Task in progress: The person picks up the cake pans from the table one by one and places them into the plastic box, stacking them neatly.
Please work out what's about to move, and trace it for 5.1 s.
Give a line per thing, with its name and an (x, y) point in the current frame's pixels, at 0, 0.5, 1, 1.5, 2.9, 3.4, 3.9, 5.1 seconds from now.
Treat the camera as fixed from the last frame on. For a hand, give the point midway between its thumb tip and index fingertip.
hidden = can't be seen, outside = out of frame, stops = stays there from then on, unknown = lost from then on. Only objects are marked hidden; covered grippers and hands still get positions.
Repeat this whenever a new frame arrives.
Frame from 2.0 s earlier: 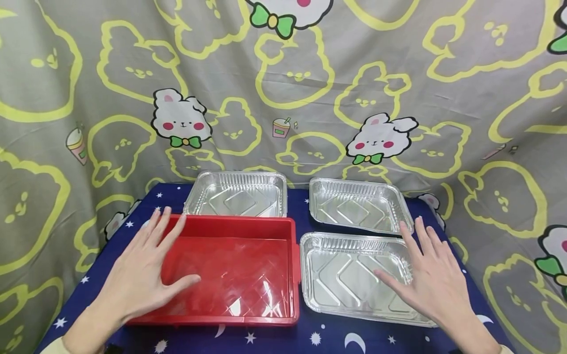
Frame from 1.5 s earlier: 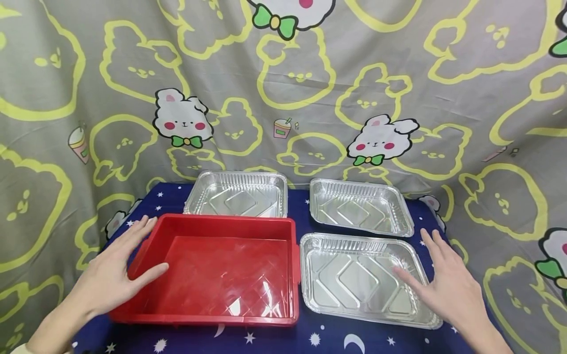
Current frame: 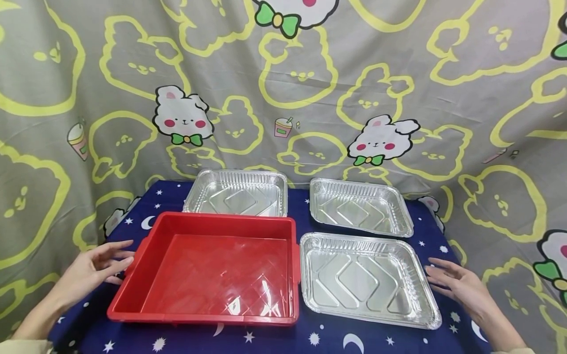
silver foil cake pan: (365, 279) (365, 279) (366, 279) (366, 279) (381, 274) (382, 264) (384, 254) (343, 248)
right hand: (433, 268) (423, 272) (420, 274) (423, 273) (450, 270) unknown

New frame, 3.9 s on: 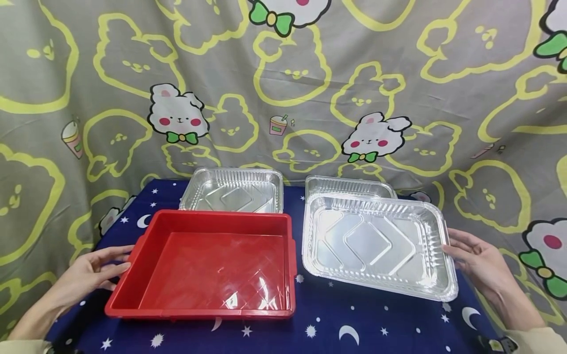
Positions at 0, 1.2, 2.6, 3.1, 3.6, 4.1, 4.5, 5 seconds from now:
silver foil cake pan: (377, 247) (337, 241) (286, 247) (273, 249) (256, 249) (240, 251) (229, 252) (223, 254)
right hand: (447, 241) (407, 232) (354, 233) (341, 235) (326, 235) (311, 236) (301, 237) (293, 236)

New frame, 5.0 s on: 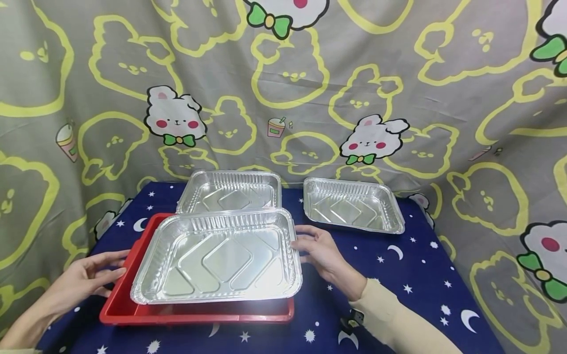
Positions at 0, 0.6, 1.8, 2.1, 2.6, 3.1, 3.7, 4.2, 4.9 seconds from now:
silver foil cake pan: (221, 258) (219, 261) (215, 268) (211, 268) stops
right hand: (292, 239) (285, 242) (277, 245) (274, 247) (276, 250) (276, 252) (286, 248) (316, 241) (360, 224)

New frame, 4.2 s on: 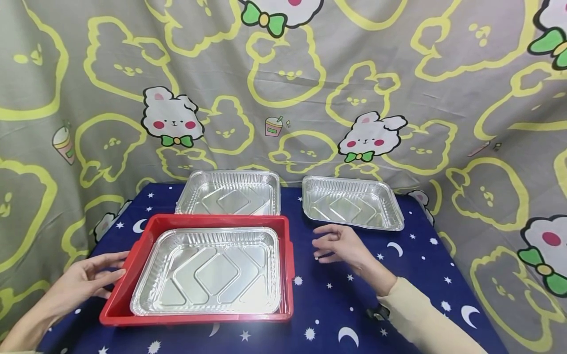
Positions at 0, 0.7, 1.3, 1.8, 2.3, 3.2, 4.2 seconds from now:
right hand: (314, 240) (359, 222) (390, 215) (409, 211) (414, 211) (403, 216) (399, 217)

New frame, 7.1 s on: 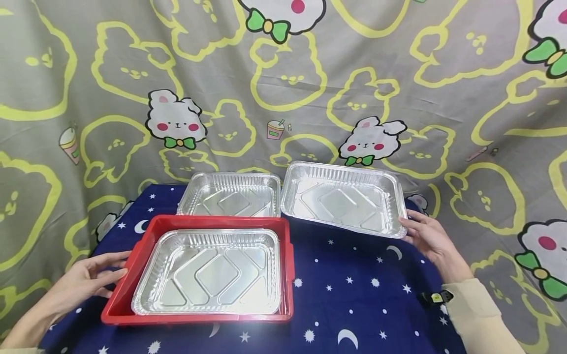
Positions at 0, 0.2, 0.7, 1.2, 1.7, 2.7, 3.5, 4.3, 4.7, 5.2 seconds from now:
silver foil cake pan: (342, 201) (336, 199) (322, 199) (295, 209) (271, 228) (251, 256) (229, 264) (218, 267) (213, 268) (209, 270)
right hand: (403, 217) (398, 215) (385, 214) (362, 221) (341, 235) (321, 258) (298, 265) (283, 268) (280, 274) (278, 279)

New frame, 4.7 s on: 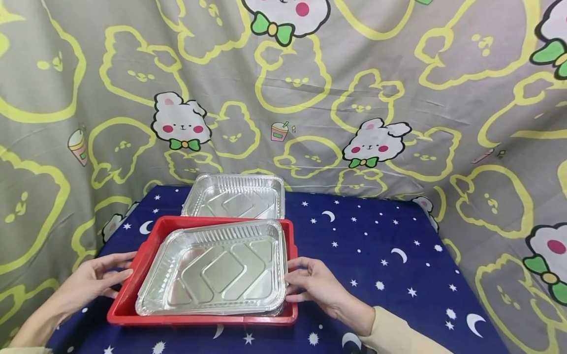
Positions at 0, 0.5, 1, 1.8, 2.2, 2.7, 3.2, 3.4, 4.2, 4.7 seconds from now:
right hand: (284, 275) (282, 281) (282, 279) (290, 263) (299, 236) (305, 217) (300, 212) (298, 210) (284, 207) (280, 210)

